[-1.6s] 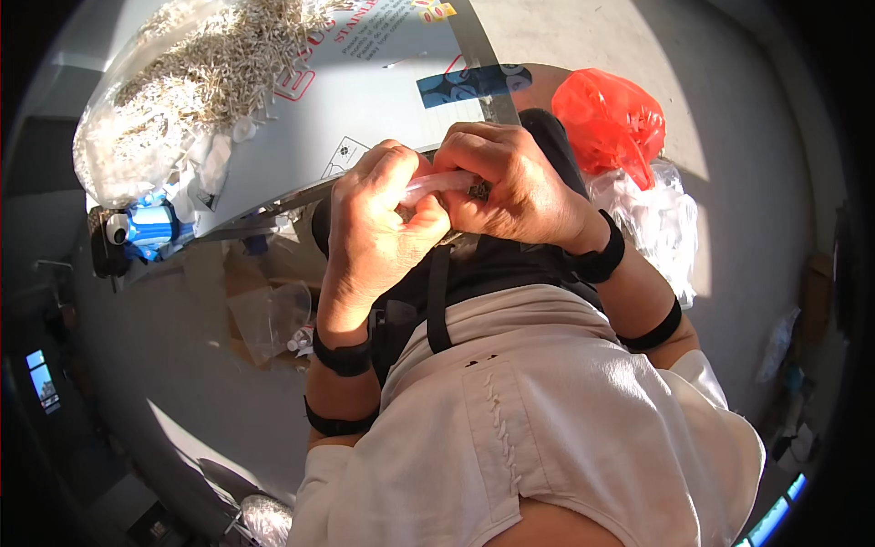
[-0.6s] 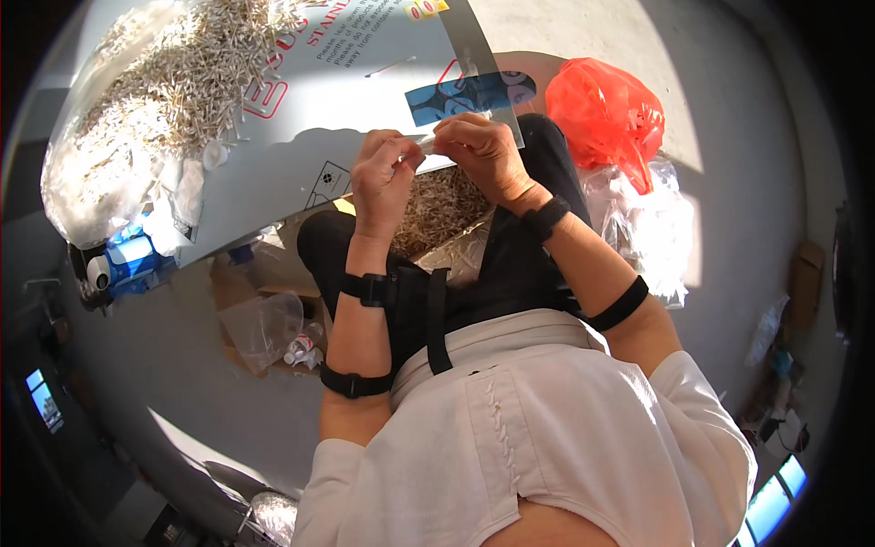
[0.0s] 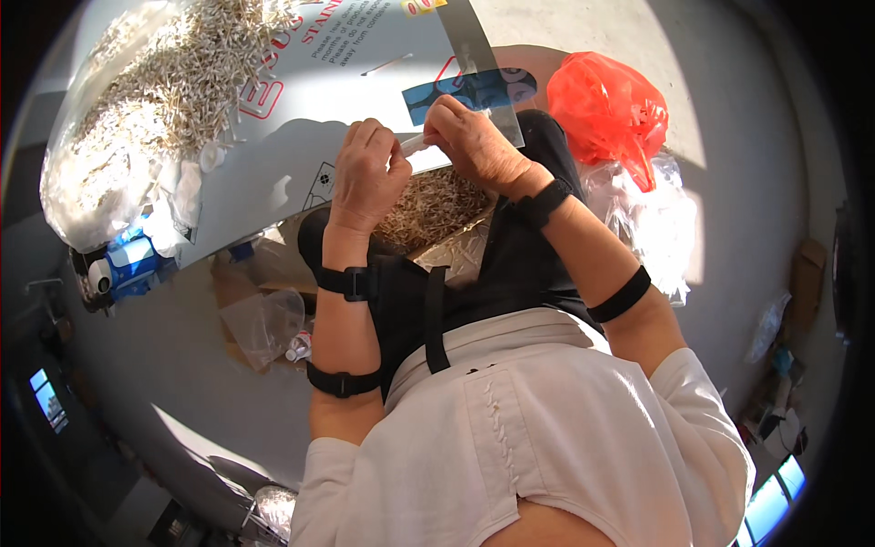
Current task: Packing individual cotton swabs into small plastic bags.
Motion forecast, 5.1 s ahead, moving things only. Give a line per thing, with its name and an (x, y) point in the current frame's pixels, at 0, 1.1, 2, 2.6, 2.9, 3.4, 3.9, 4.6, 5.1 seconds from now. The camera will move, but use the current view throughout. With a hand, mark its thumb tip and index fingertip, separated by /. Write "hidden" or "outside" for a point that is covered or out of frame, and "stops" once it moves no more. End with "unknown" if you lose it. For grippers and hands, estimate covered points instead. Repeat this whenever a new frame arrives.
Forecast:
small clear bag of cotton swabs with yellow label: (414, 145) (413, 131) (431, 164) (453, 201) (446, 187) (439, 176) (444, 171) (450, 188) (452, 199)
left hand: (394, 151)/(391, 147) (370, 137)/(377, 154) (429, 180)/(415, 145) (434, 203)/(430, 190) (420, 194)/(421, 177) (412, 150)/(412, 146) (433, 157)/(424, 158) (477, 213)/(454, 167) (498, 225)/(476, 173)
right hand: (430, 138)/(435, 131) (449, 148)/(454, 142) (449, 180)/(444, 143) (467, 222)/(465, 188) (471, 208)/(466, 180) (433, 191)/(428, 183) (441, 179)/(427, 168) (451, 200)/(443, 168) (451, 202)/(440, 170)

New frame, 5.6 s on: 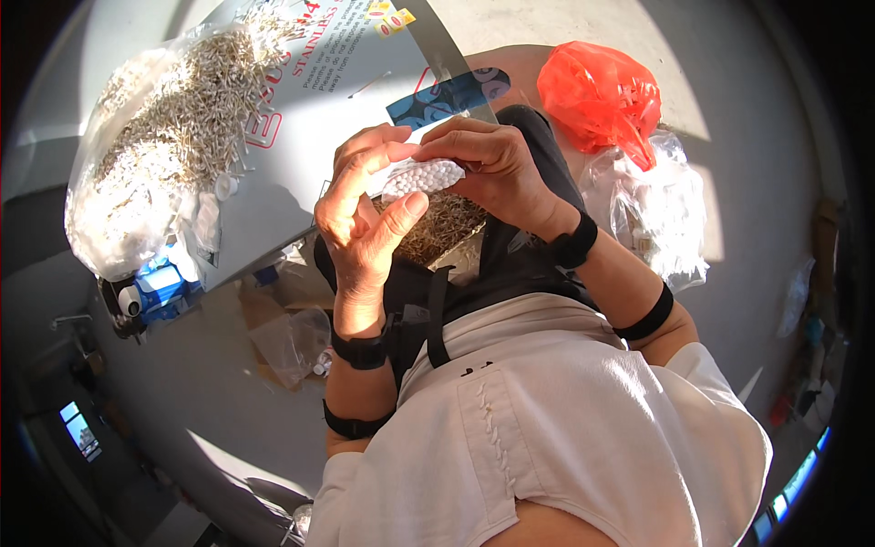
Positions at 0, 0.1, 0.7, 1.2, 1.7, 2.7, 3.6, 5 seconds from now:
small clear bag of cotton swabs with yellow label: (421, 176) (422, 172) (425, 175) (415, 176) (398, 196) (340, 242) (347, 235) (358, 222)
left hand: (436, 199)/(413, 148) (423, 185)/(417, 146) (420, 168)/(412, 137) (413, 189)/(401, 140) (412, 225)/(391, 172) (361, 258)/(334, 228) (355, 249)/(334, 224) (351, 239)/(336, 212)
right hand: (431, 186)/(418, 159) (431, 186)/(417, 158) (427, 180)/(416, 156) (423, 186)/(409, 158) (411, 198)/(398, 174) (359, 242)/(340, 224) (370, 244)/(343, 221) (366, 233)/(355, 222)

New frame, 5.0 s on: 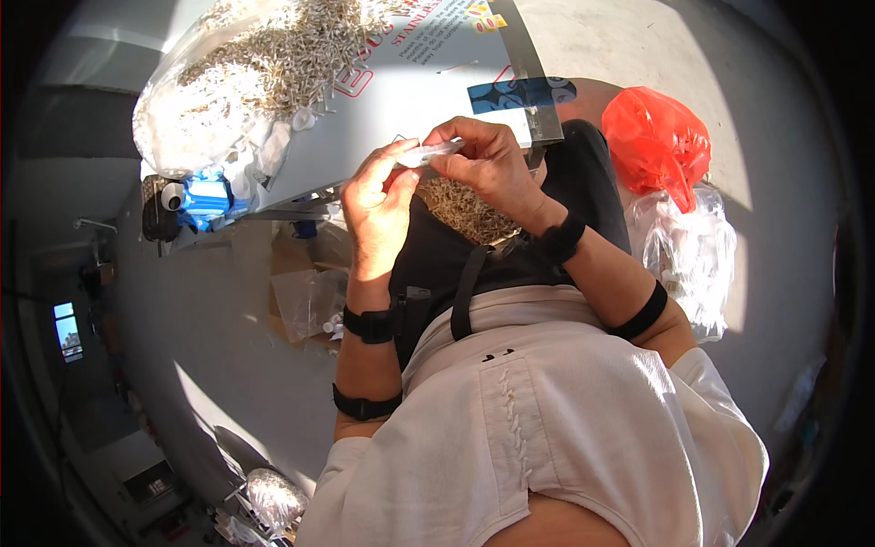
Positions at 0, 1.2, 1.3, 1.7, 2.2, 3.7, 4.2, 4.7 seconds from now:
small clear bag of cotton swabs with yellow label: (428, 155) (458, 132) (467, 128) (487, 124) (492, 125) (497, 122) (504, 124) (515, 114)
left hand: (416, 171)/(411, 143) (446, 132)/(449, 122) (456, 122)/(461, 116) (480, 121)/(484, 115) (481, 121)/(489, 116) (498, 130)/(496, 117) (496, 136)/(498, 120) (504, 140)/(506, 118)
right hand: (434, 162)/(427, 151) (468, 131)/(459, 120) (478, 123)/(469, 114) (496, 118)/(492, 115) (497, 118)/(499, 121) (509, 132)/(509, 110) (513, 137)/(511, 118) (523, 100)/(521, 104)

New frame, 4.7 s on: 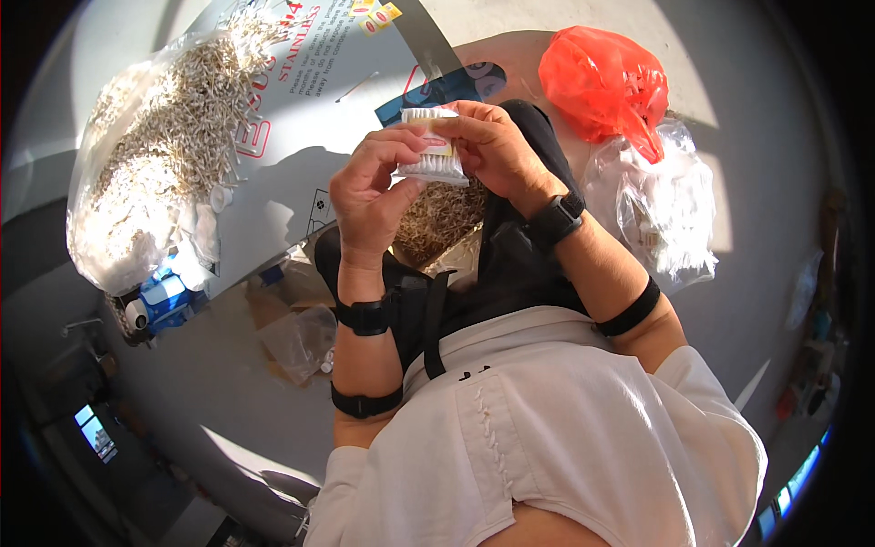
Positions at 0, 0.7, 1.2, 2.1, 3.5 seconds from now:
small clear bag of cotton swabs with yellow label: (432, 145) (420, 140) (423, 145) (429, 162) (442, 182)
left hand: (427, 183)/(422, 162) (391, 157)/(372, 138) (387, 157)/(369, 131) (411, 168)/(398, 147) (456, 200)/(450, 163)
right hand: (438, 121)/(437, 124) (434, 129)/(427, 111) (436, 118)/(429, 125) (435, 111)/(429, 136) (430, 144)/(412, 160)

